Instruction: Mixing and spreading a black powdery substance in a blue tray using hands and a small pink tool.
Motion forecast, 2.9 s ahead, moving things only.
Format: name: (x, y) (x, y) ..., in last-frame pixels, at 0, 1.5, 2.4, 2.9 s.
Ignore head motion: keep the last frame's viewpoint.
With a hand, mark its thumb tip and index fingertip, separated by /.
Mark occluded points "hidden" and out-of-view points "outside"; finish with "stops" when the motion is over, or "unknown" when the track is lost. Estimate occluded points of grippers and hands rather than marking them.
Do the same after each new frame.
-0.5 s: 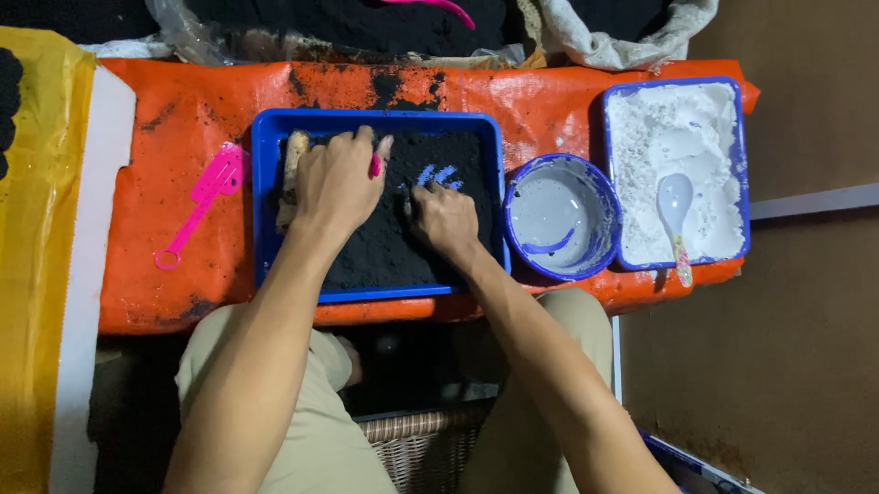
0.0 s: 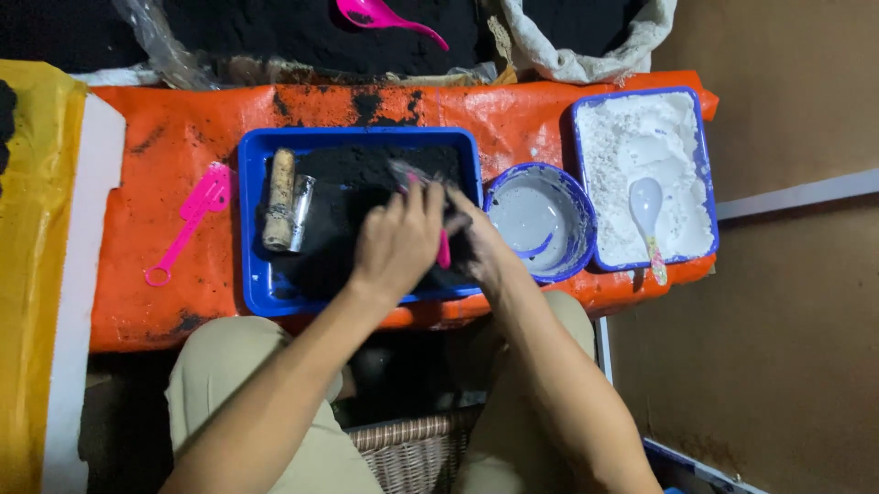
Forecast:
small pink spoon-like tool: (439, 231) (522, 220) (562, 200) (555, 235)
left hand: (450, 213)/(434, 186) (507, 171)/(507, 166) (518, 177)/(522, 170) (511, 184)/(517, 171)
right hand: (446, 183)/(433, 225) (555, 255)/(545, 245) (606, 223)/(594, 213) (599, 254)/(583, 238)

